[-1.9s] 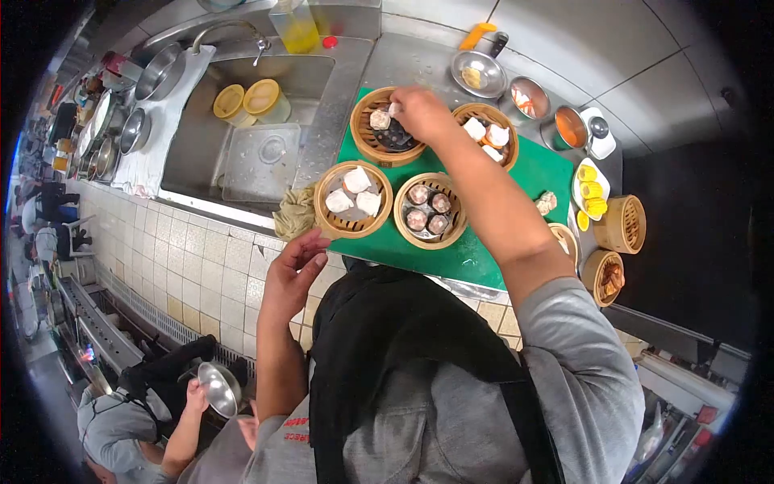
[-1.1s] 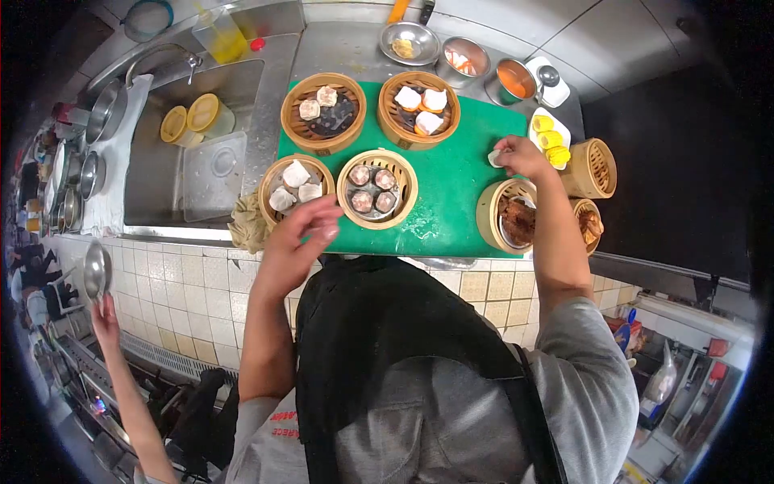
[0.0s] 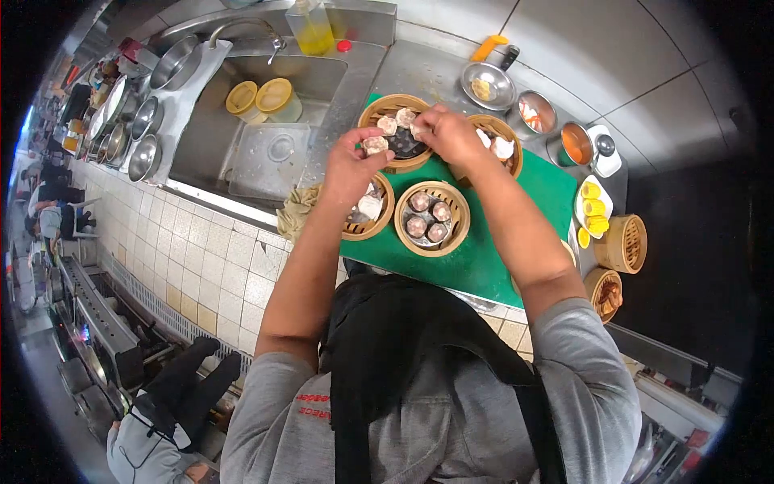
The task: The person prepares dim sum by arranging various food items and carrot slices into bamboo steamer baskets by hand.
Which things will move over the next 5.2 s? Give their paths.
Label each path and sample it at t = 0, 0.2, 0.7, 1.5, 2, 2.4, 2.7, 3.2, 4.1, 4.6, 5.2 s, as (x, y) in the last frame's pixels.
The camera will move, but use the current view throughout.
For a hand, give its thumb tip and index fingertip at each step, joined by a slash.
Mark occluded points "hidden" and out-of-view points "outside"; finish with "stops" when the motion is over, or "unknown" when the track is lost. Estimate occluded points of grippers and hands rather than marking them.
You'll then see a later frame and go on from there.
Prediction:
bamboo steamer with three white dumplings on carrot slices: (493, 148) (493, 148) (493, 148) (483, 151) (452, 118) (396, 120) (392, 135) stops
bamboo steamer with three white dumplings on a pale liner: (366, 208) (366, 208) (366, 208) (366, 208) (366, 208) (354, 200) (356, 202) (357, 202) (357, 202) (357, 202) (349, 206)
bamboo steamer with chicken feet: (567, 254) (567, 254) (567, 254) (567, 254) (567, 254) (567, 254) (567, 254) (567, 254) (520, 199) (383, 101) (403, 99)
small pleated dumpling: (375, 145) (375, 146) (385, 143) (399, 139) (399, 139) hidden hidden hidden hidden hidden hidden
left hand: (391, 154)/(381, 133) (390, 157)/(381, 135) (382, 158)/(384, 122) (316, 163)/(321, 139) (328, 234)/(318, 192) (333, 237)/(327, 204) (332, 243)/(323, 205) (314, 186)/(305, 161) (315, 240)/(300, 210) (319, 247)/(318, 213) (328, 245)/(321, 223)
right hand: (422, 135)/(422, 123) (418, 138)/(421, 124) (402, 147)/(407, 133) (491, 192)/(505, 178) (462, 170)/(480, 151) (411, 166)/(423, 148) (421, 174)/(437, 150) (518, 303)/(539, 305) (522, 241)/(538, 239) (401, 150)/(420, 138) (445, 238)/(467, 210)

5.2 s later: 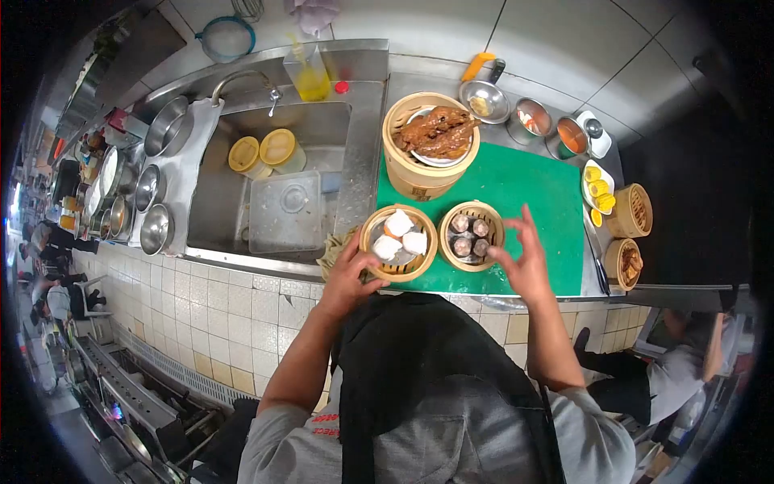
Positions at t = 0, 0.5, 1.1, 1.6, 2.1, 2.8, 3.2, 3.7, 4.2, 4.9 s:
bamboo steamer with three white dumplings on a pale liner: (398, 242) (391, 192) (403, 241) stops
pinch of red chili strips: hidden hidden hidden hidden (502, 94) (452, 132) hidden hidden hidden hidden
left hand: (386, 283)/(376, 263) (370, 263)/(357, 235) (394, 284)/(387, 264) (325, 355)/(307, 344) (336, 378)/(311, 368) (270, 393)/(252, 391) (207, 334)/(201, 332) (245, 376)/(246, 377) (153, 345)/(156, 347) (161, 329)/(164, 324)
right hand: (494, 250)/(508, 222) (489, 285)/(498, 261) (536, 119)/(540, 117) (522, 116)/(526, 117) (513, 83)/(515, 84) (426, 110)/(427, 110) (218, 145)/(225, 136) (51, 177)/(51, 169) (55, 122)/(57, 116) (84, 99)/(90, 86)

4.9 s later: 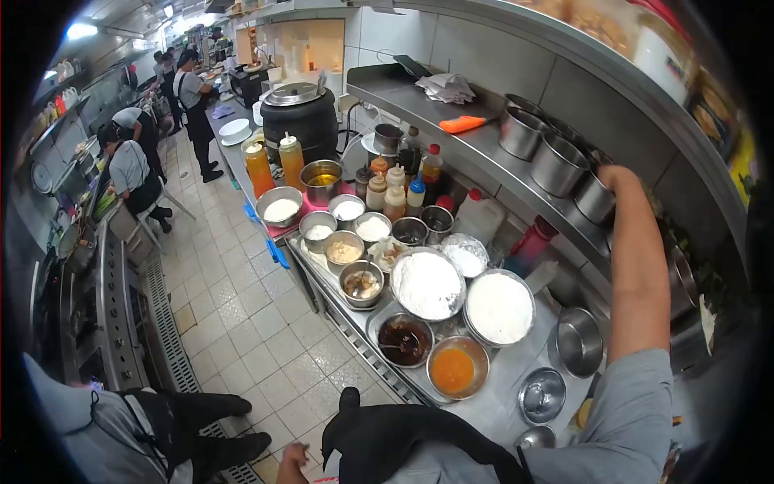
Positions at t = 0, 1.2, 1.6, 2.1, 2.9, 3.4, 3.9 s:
left hand: (309, 457)/(309, 448) (293, 409)/(293, 405) (355, 412)/(358, 406) outside outside unknown
right hand: (594, 193)/(597, 185) (611, 185)/(614, 183) (553, 483)/(555, 483) unknown

